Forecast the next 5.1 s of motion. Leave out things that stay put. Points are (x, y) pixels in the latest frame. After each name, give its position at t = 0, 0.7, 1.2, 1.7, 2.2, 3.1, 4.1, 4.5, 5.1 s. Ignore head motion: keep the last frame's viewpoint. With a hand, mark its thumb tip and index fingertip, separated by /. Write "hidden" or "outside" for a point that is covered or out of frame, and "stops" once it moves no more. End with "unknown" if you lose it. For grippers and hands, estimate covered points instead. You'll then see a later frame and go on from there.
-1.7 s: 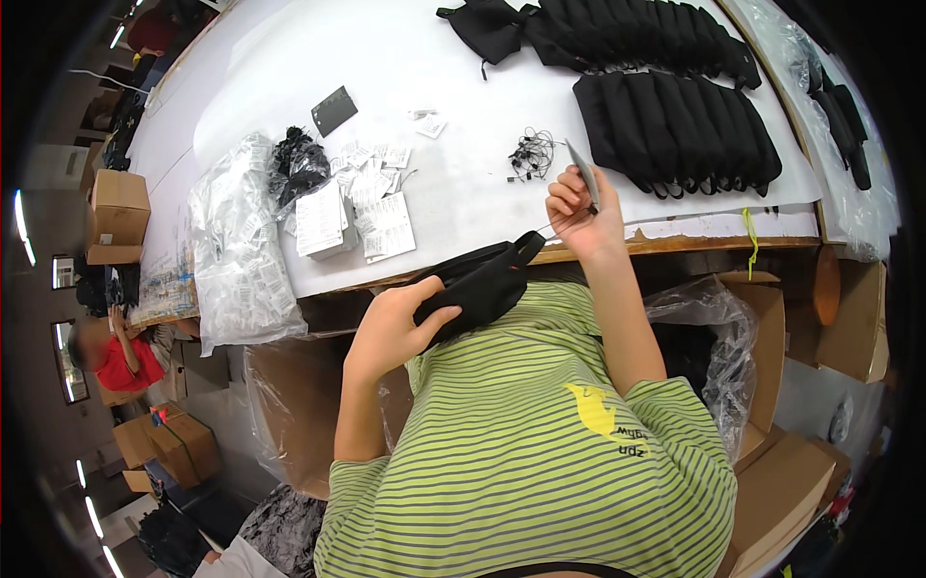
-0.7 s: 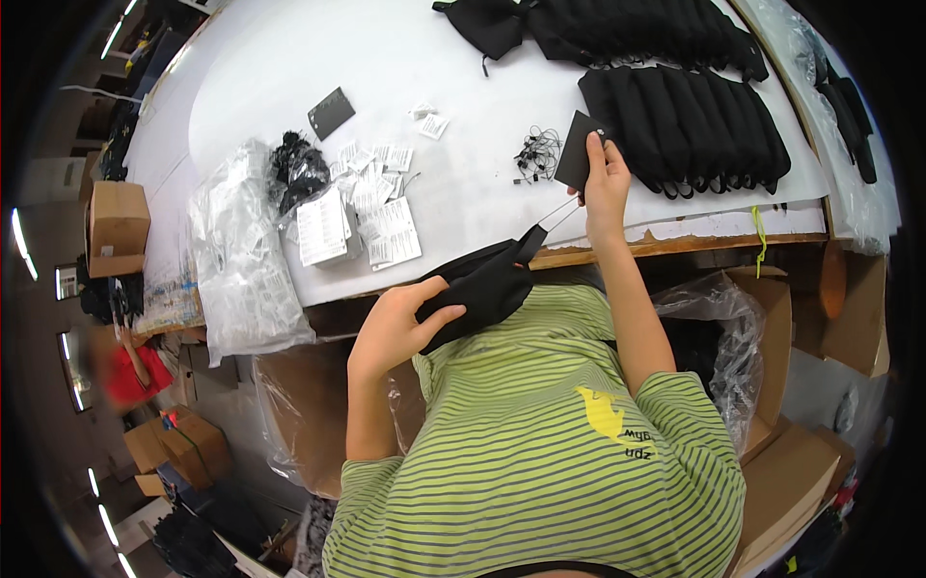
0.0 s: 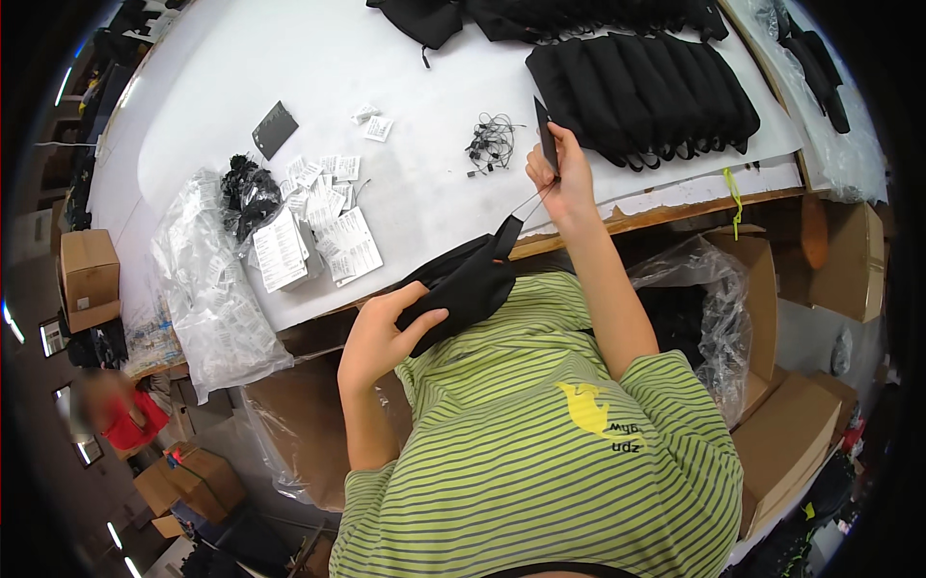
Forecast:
black zippered pouch: (463, 289) (464, 286) (462, 270) (459, 259) (462, 260) (449, 261) (448, 282) (444, 215) (376, 207)
black hang tag: (547, 137) (550, 118) (512, 101) (514, 94) (517, 89) (443, 192) hidden hidden hidden
small white sachet: hidden hidden hidden hidden hidden hidden (349, 166) (383, 145) hidden
left hand: (444, 313)/(429, 301) (444, 318)/(427, 307) (450, 303)/(432, 296) (451, 290)/(436, 282) (450, 292)/(429, 286) (428, 279)/(419, 262) (350, 175)/(334, 162) (377, 162)/(367, 155) (363, 215)/(362, 197)
right hand: (551, 124)/(547, 148) (546, 115)/(542, 139) (526, 88)/(520, 116) (522, 79)/(518, 105) (527, 78)/(521, 108) (447, 190)/(461, 192) (499, 292)/(511, 271) (501, 229)/(513, 213) (445, 228)/(442, 200)

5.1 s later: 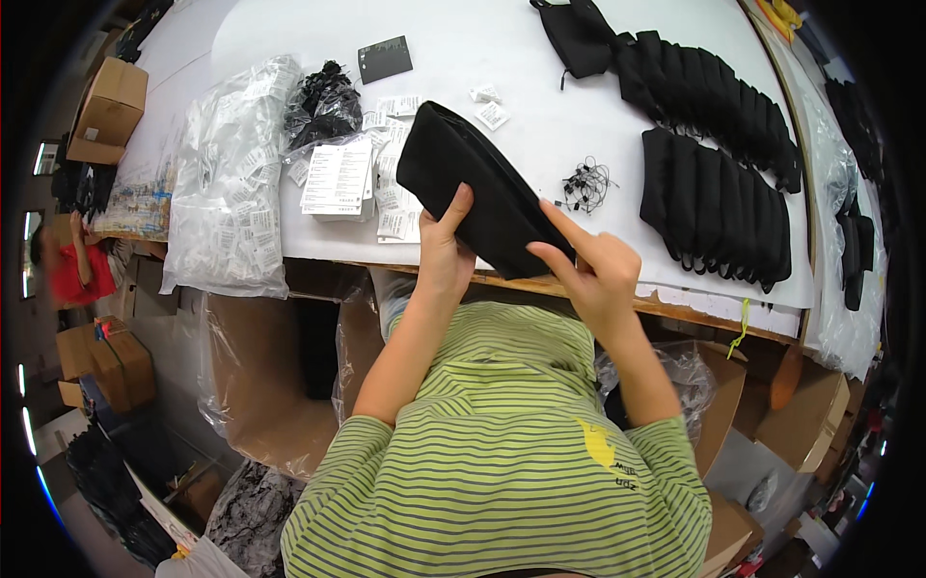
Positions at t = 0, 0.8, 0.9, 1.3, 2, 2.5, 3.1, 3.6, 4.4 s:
black zippered pouch: (480, 188) (538, 252) (536, 245) (508, 201) (509, 193) (518, 196) (482, 136) (504, 159) (630, 246)
left hand: (462, 188)/(460, 169) (520, 232)/(524, 218) (515, 221)/(525, 211) (469, 163)/(497, 168) (480, 179)/(489, 168) (491, 197)/(494, 182) (475, 140)/(452, 117) (460, 148)/(461, 134) (500, 245)/(504, 221)
right hand: (542, 242)/(551, 217) (570, 194)/(578, 185) (565, 199)/(574, 190) (524, 274)/(527, 263) (553, 235)/(557, 206) (548, 236)/(542, 231) (553, 229)/(547, 222) (529, 276)/(531, 244) (608, 279)/(608, 255)

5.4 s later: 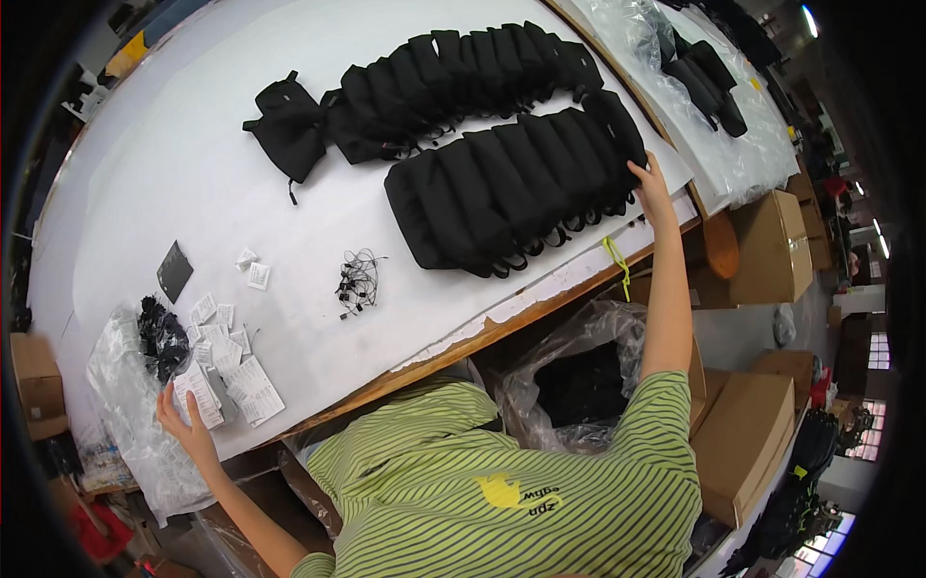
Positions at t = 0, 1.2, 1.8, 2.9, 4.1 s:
black zippered pouch: (619, 130) (593, 155) stops
black hang tag: hidden (197, 395) (177, 387) (310, 378) (335, 379)
thin black tag string: hidden (379, 253) (302, 272) (320, 345) (329, 333)
left hand: (185, 395)/(167, 384) (187, 393)/(179, 390) (183, 388)/(174, 380) (318, 374)/(303, 347) (322, 355)/(324, 340)
right hand: (628, 161)/(631, 148) (388, 243)/(390, 240) (299, 244)/(287, 198) (318, 351)/(316, 341) (333, 337)/(331, 340)

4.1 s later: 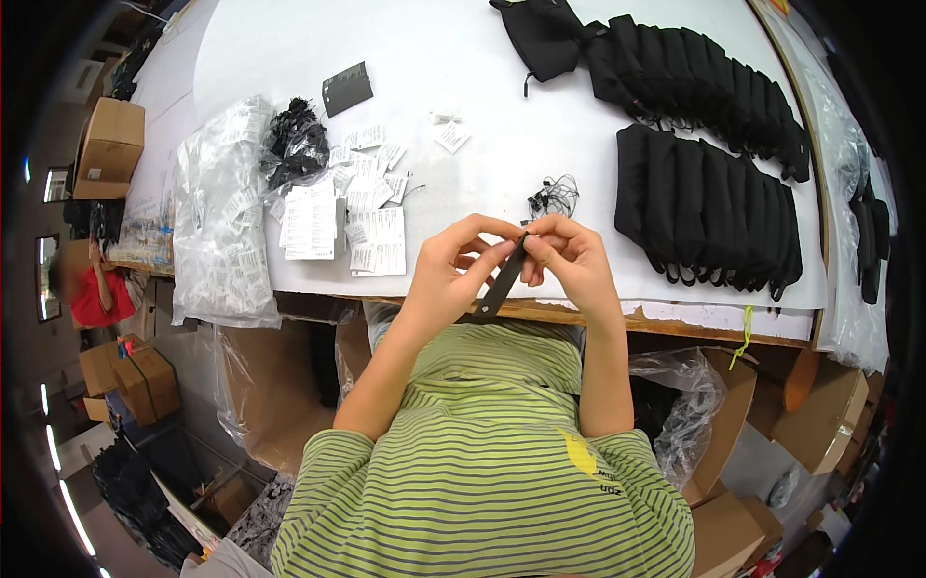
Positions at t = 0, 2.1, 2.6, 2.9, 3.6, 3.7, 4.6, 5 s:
black zippered pouch: (540, 42) (482, 206) (476, 218) stops
black zippered pouch: (558, 14) (412, 161) stops
black hang tag: (502, 277) hidden (488, 336) (457, 328) (489, 331) (500, 332) (487, 334) (488, 327)
thin black tag string: (525, 231) (528, 283) (472, 296) (467, 289) (482, 287) (481, 288) (499, 296) (505, 290)
left hand: (507, 248)/(516, 235) (471, 298)/(490, 289) (461, 303)/(461, 294) (430, 282)/(427, 275) (461, 296)/(462, 285) (459, 294)/(461, 285) (478, 297)/(477, 293) (493, 305)/(486, 305)
right hand: (528, 237)/(519, 239) (528, 305)/(529, 308) (478, 311)/(482, 302) (495, 300)/(503, 288) (511, 293)/(521, 280) (512, 286)/(521, 275) (522, 293)/(523, 289) (515, 280)/(520, 269)

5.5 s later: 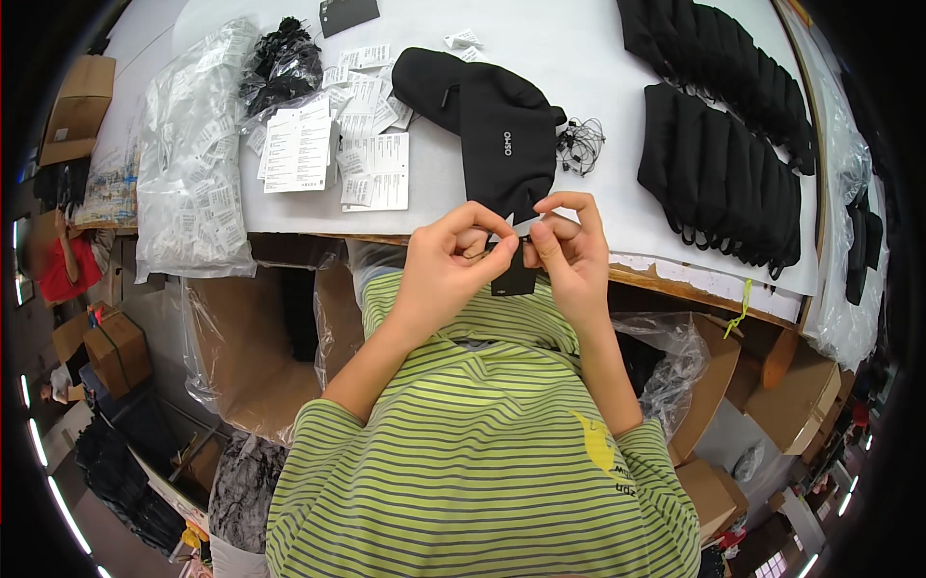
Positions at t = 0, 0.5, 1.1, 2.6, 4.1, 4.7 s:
black zippered pouch: (508, 144) (508, 144) (508, 144) (533, 201) (412, 151) (459, 284)
black hang tag: (512, 270) (511, 268) (522, 272) hidden (582, 205) (620, 164)
left hand: (508, 244)/(502, 241) (511, 249)/(508, 245) (515, 248)/(511, 247) (491, 220)/(506, 203) (413, 200)/(389, 190) (442, 324)/(430, 305)
right hand: (533, 225)/(542, 209) (530, 232)/(541, 212) (528, 233)/(543, 217) (569, 201)/(572, 194) (556, 237)/(567, 175) (632, 155)/(621, 167)

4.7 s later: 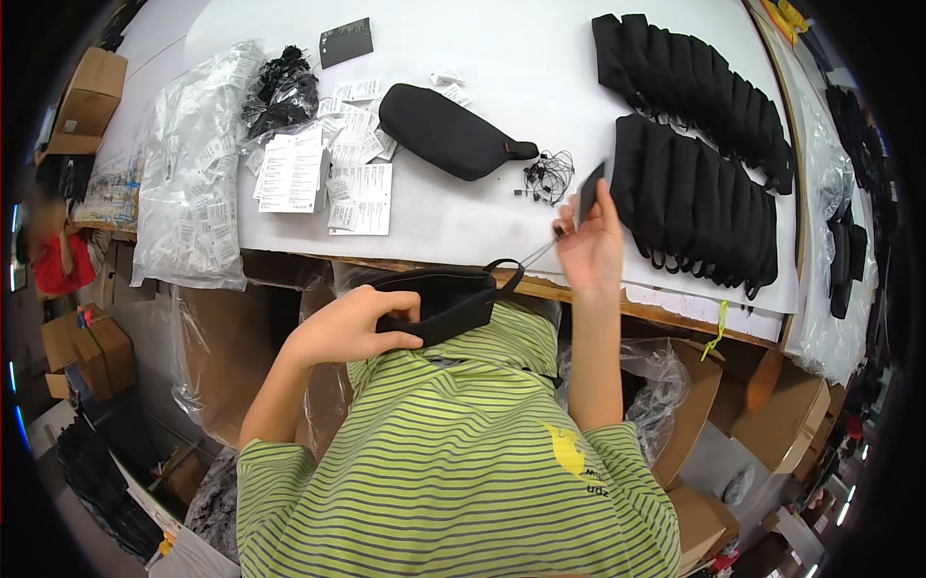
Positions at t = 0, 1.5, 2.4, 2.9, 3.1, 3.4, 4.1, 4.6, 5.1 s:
black zippered pouch: (434, 305) (454, 289) (510, 218) (437, 150) (436, 152) (428, 153) (451, 187) (478, 218) (491, 266)
left hand: (417, 342)/(406, 324) (439, 322)/(445, 299) (498, 175)/(494, 160) (450, 184)/(464, 156) (451, 175)/(453, 150) (426, 166)/(426, 142) (449, 194)/(446, 164) (486, 210)/(485, 184) (431, 206)/(487, 175)
right hand: (602, 185)/(591, 196) (470, 308)/(490, 298) (539, 259)/(555, 247) (502, 233)/(505, 199) (508, 222)/(514, 201) (570, 185)/(534, 213) (527, 184)/(540, 131) (550, 151)/(554, 144) (529, 182)/(534, 178)

